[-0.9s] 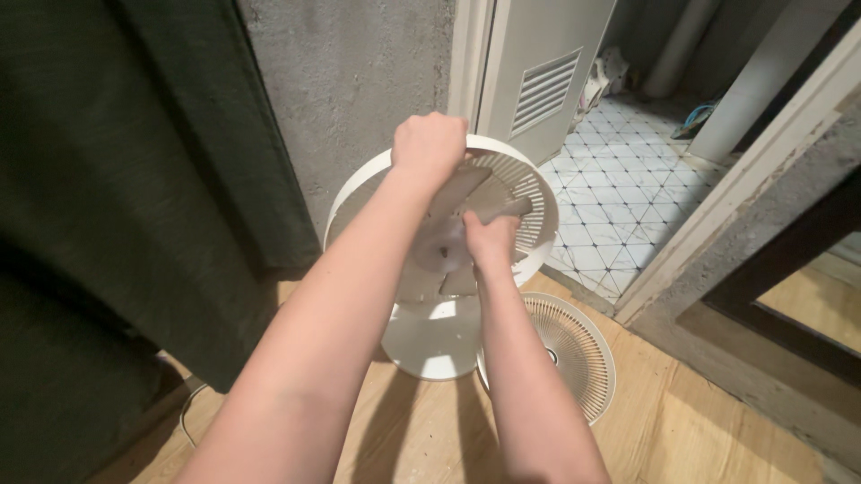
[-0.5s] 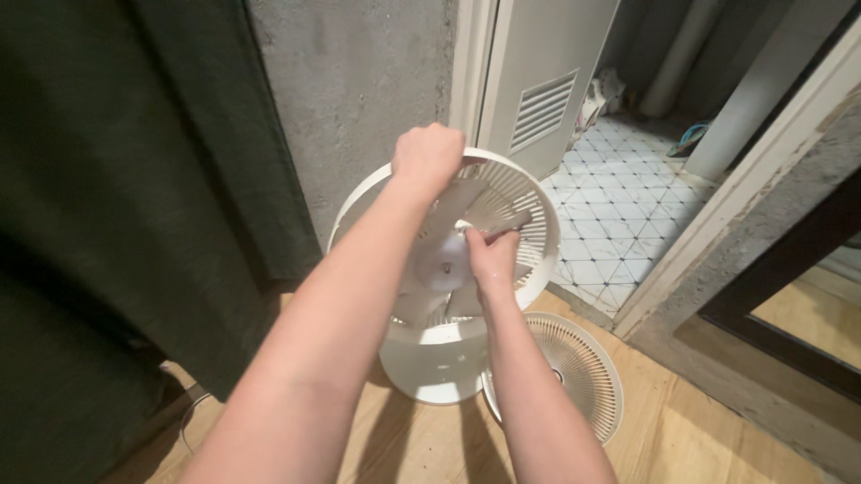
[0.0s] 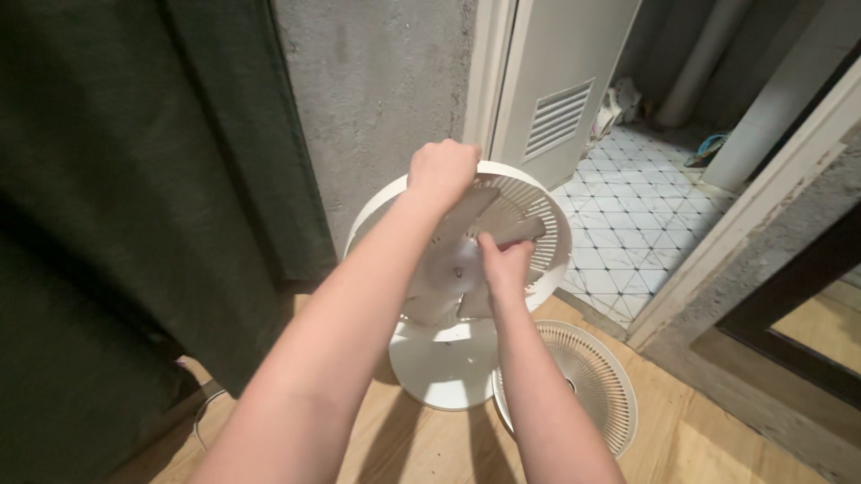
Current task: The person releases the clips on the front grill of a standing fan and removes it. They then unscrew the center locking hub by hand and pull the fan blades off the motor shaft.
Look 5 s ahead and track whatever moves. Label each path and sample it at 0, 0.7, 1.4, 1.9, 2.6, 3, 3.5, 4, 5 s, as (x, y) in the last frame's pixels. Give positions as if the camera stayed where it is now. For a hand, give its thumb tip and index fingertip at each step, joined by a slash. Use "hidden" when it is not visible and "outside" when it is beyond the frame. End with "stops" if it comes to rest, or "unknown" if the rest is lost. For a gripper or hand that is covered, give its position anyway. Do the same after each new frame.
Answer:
translucent fan blades: (457, 268) (452, 249) (459, 260) (459, 260) (457, 267) stops
right hand: (482, 233)/(506, 235) (410, 259)/(465, 216) (418, 272)/(439, 243) (426, 273)/(447, 244) (503, 270)/(513, 252) (494, 281)/(501, 262) (478, 296)/(482, 293) (477, 292)/(491, 290) (470, 288)/(480, 280)

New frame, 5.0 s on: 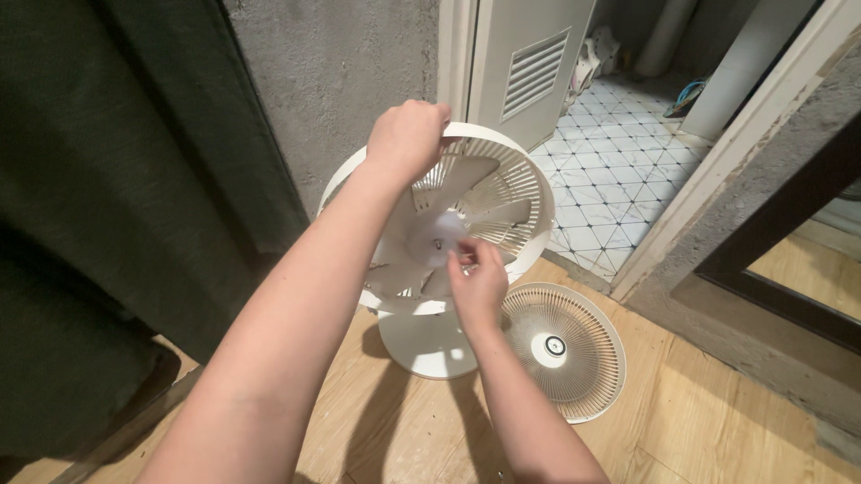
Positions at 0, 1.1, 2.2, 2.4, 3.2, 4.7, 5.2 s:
left hand: (447, 135)/(439, 127) (446, 132)/(437, 126) (438, 130)/(439, 129) (441, 129)/(438, 127) (433, 132)/(436, 125) stops
right hand: (452, 255)/(461, 246) (433, 254)/(464, 235) (425, 246)/(468, 219) (411, 251)/(461, 219) (405, 256)/(452, 216) (400, 246)/(474, 209) (407, 263)/(452, 219)

